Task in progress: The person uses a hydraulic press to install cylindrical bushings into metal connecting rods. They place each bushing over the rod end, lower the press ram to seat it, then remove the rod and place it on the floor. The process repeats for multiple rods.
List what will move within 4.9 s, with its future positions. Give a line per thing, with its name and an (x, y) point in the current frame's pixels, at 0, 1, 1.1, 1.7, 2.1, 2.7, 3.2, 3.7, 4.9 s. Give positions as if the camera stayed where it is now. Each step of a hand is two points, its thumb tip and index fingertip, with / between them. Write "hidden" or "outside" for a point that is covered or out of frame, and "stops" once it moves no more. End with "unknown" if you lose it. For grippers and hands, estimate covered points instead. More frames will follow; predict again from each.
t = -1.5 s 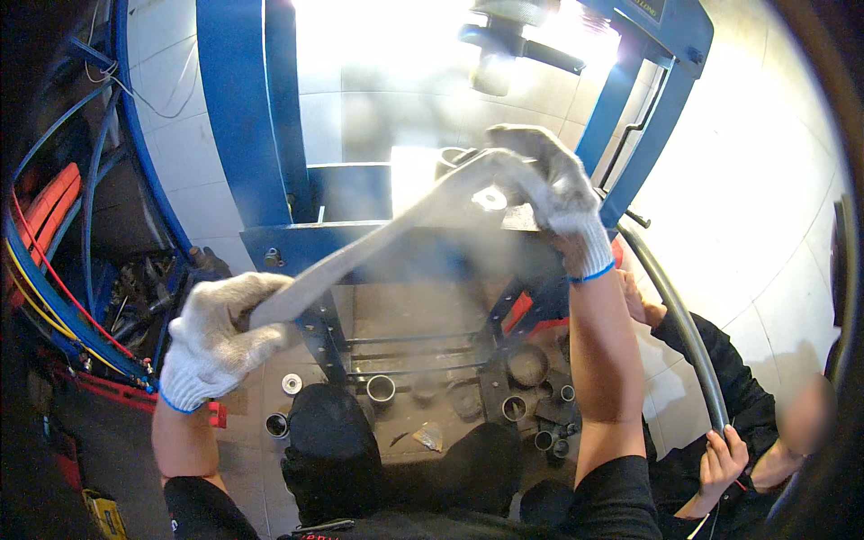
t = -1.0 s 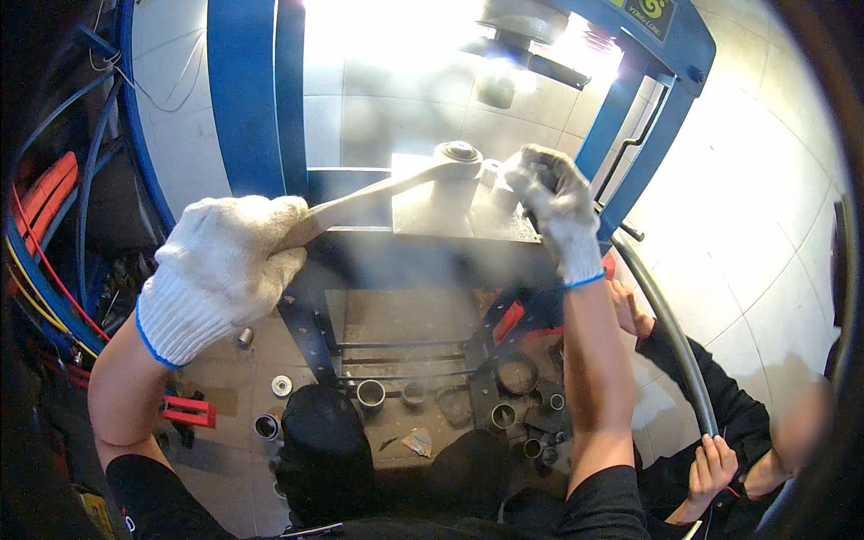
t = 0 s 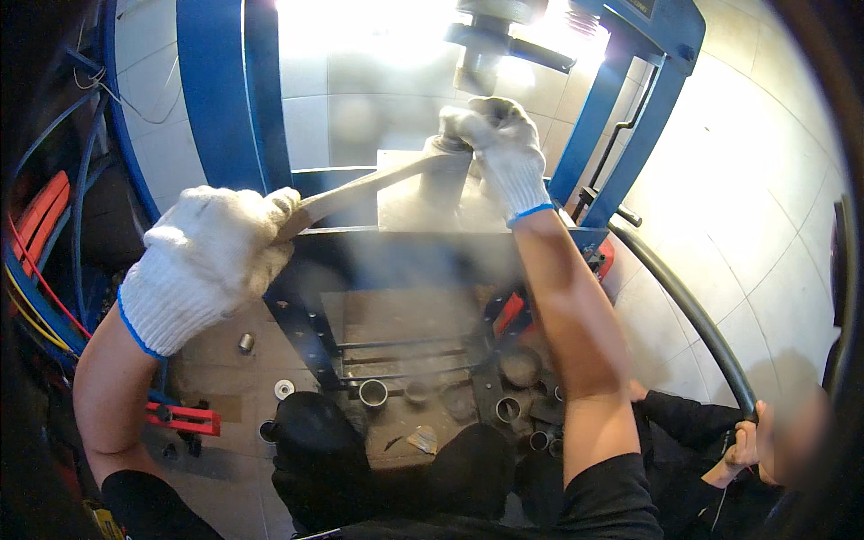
metal connecting rod (control arm): (344, 196) (348, 191) (345, 191) (339, 191) (338, 185) (335, 185) (338, 181) (339, 181) (331, 181)
short cylindrical metal press adapter: hidden (525, 168) (525, 168) (457, 127) (458, 125) (466, 123) stops
left hand: (276, 252)/(282, 207) (285, 242)/(285, 199) (285, 243)/(285, 200) (283, 239)/(289, 193) (283, 230)/(291, 185) (289, 230)/(302, 186) (299, 219)/(308, 179) (290, 221)/(298, 179) (275, 250)/(286, 175)
right hand: (457, 114)/(472, 110) (471, 180)/(490, 169) (491, 175)/(512, 165) (451, 137)/(459, 112) (453, 138)/(465, 110) (461, 133)/(475, 113) (479, 138)/(486, 117) (470, 137)/(471, 113) (462, 143)/(470, 124)

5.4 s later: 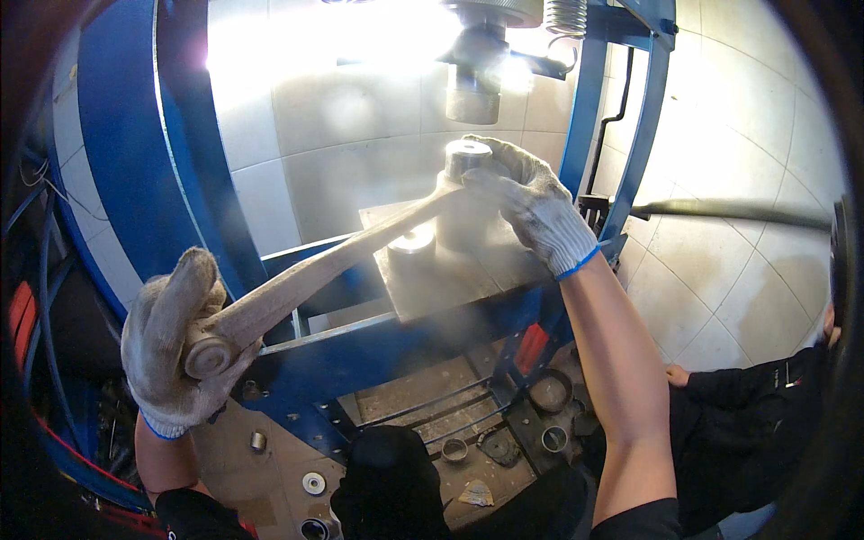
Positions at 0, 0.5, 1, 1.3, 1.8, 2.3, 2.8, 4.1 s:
metal connecting rod (control arm): (331, 263) (331, 264) (334, 263) (342, 258) (350, 252) (340, 255) (331, 256) (350, 241)
short cylindrical metal press adapter: (467, 158) (469, 156) (469, 156) (466, 157) (465, 160) (453, 158) (457, 155) (483, 174)
left hand: (258, 349)/(202, 262) (253, 347)/(193, 268) (248, 336)/(197, 265) (256, 378)/(202, 278) (244, 365)/(196, 261) (251, 324)/(202, 245) (246, 312)/(195, 249) (332, 270)/(361, 267)
right hand: (467, 178)/(466, 154) (469, 177)/(468, 150) (471, 176)/(468, 150) (468, 181)/(465, 151) (481, 175)/(460, 160) (458, 178)/(456, 150) (460, 175)/(452, 151) (479, 189)/(485, 163)

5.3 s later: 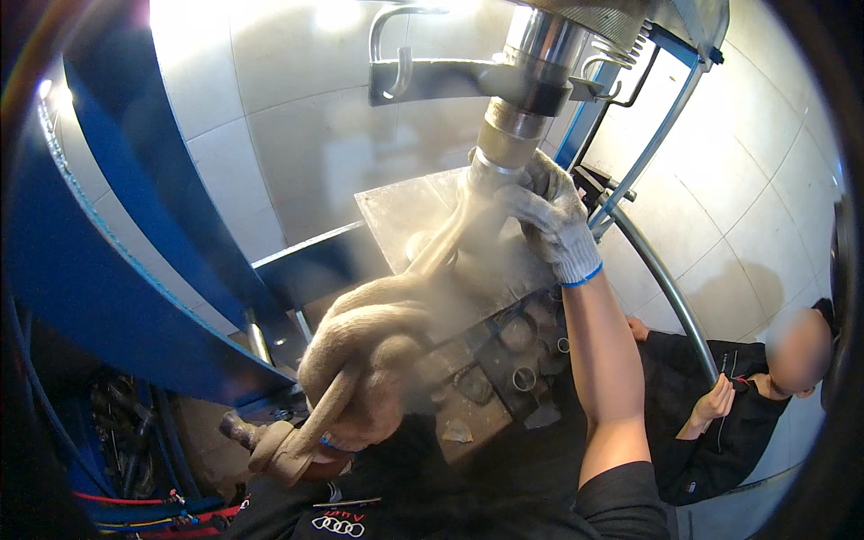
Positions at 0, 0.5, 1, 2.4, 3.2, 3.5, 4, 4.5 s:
metal connecting rod (control arm): (385, 317) (386, 324) (387, 320) (388, 318) (387, 309) (387, 302) (397, 286) (395, 297)
left hand: (399, 355)/(407, 315) (389, 335)/(412, 317) (413, 350)/(405, 315) (402, 358)/(403, 318) (410, 357)/(395, 309) (373, 365)/(365, 324) (355, 361)/(361, 323) (372, 366)/(363, 315)
right hand: (503, 193)/(495, 149) (500, 198)/(491, 147) (500, 197)/(494, 147) (498, 196)/(492, 144) (548, 160)/(532, 136) (593, 303)/(587, 271) (497, 353)/(493, 342) (478, 361)/(481, 344)

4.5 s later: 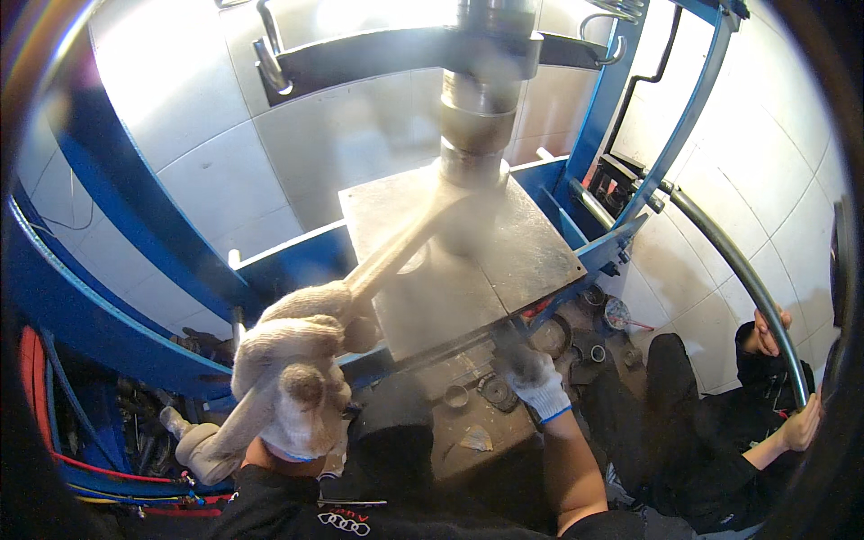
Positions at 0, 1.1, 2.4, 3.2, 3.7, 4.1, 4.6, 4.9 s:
left hand: (294, 382)/(308, 325) (287, 370)/(295, 327) (279, 385)/(289, 328) (272, 379)/(278, 328) (273, 380)/(281, 327) (275, 382)/(283, 328) (281, 384)/(291, 327) (281, 371)/(289, 325)
right hand: (497, 370)/(503, 351) (495, 374)/(496, 363) (489, 378)/(491, 367) (487, 377)/(489, 368) (486, 379)/(490, 369) (499, 378)/(504, 368) (616, 500)/(620, 497) (588, 519)/(592, 523)

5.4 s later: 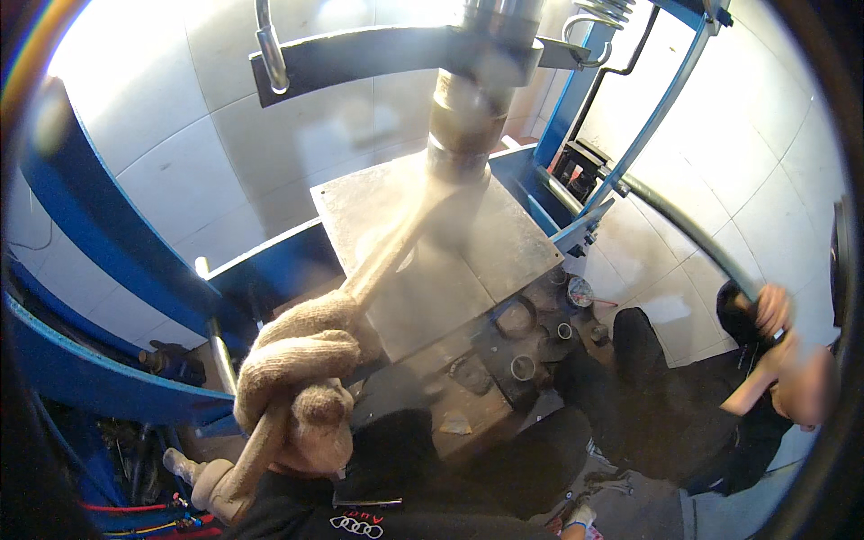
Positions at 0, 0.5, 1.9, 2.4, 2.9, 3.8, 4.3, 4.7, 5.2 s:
metal connecting rod (control arm): (340, 317) (338, 317) (319, 311) (299, 319) (309, 322) (322, 315) (331, 322) stops
left hand: (327, 407)/(319, 338) (320, 407)/(326, 338) (267, 368)/(278, 313) (266, 342)/(278, 299) (277, 345)/(290, 302) (278, 380)/(287, 327) (299, 394)/(306, 330) stops
right hand: (578, 499)/(583, 501) (604, 489)/(613, 489) (542, 198)/(545, 193) (543, 191)/(545, 194) (544, 191)/(546, 198) (542, 202)/(546, 191) (545, 201)/(547, 190) (544, 202)/(543, 193) (541, 194)/(542, 197)

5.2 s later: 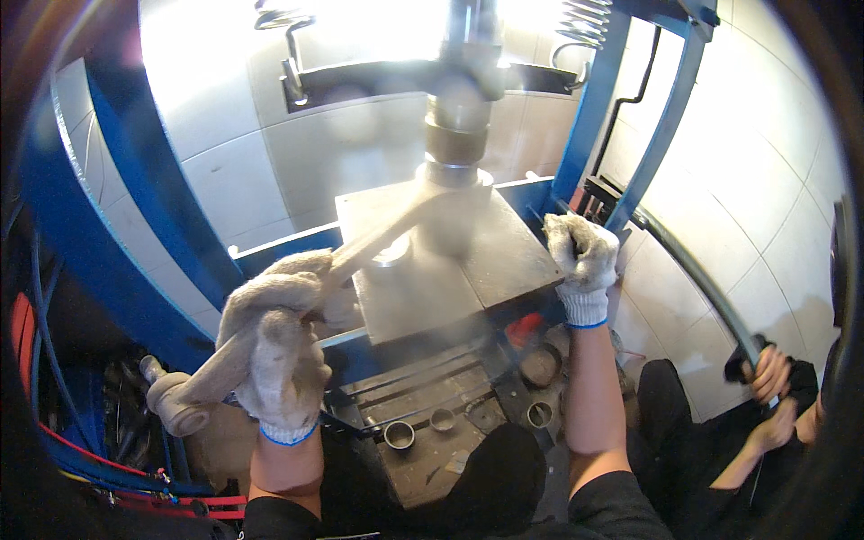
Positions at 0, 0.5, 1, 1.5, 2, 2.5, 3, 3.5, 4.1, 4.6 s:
metal connecting rod (control arm): (317, 281) (343, 261) (334, 269) (301, 282) (263, 266) (244, 260) (239, 263) (321, 283) (311, 286) (312, 289)
left hand: (273, 323)/(297, 281) (263, 325)/(283, 279) (261, 326)/(280, 273) (231, 318)/(258, 252) (206, 279)/(245, 218) (203, 308)/(237, 233) (195, 316)/(237, 223) (262, 325)/(285, 278) (270, 325)/(295, 280) (263, 311)/(284, 277)
right hand: (552, 221)/(554, 224) (547, 219)/(554, 231) (548, 218)/(553, 226) (546, 224)/(558, 209) (555, 224)/(572, 204) (560, 217)/(571, 207) (569, 210)/(562, 219) (557, 223)/(558, 220) stops

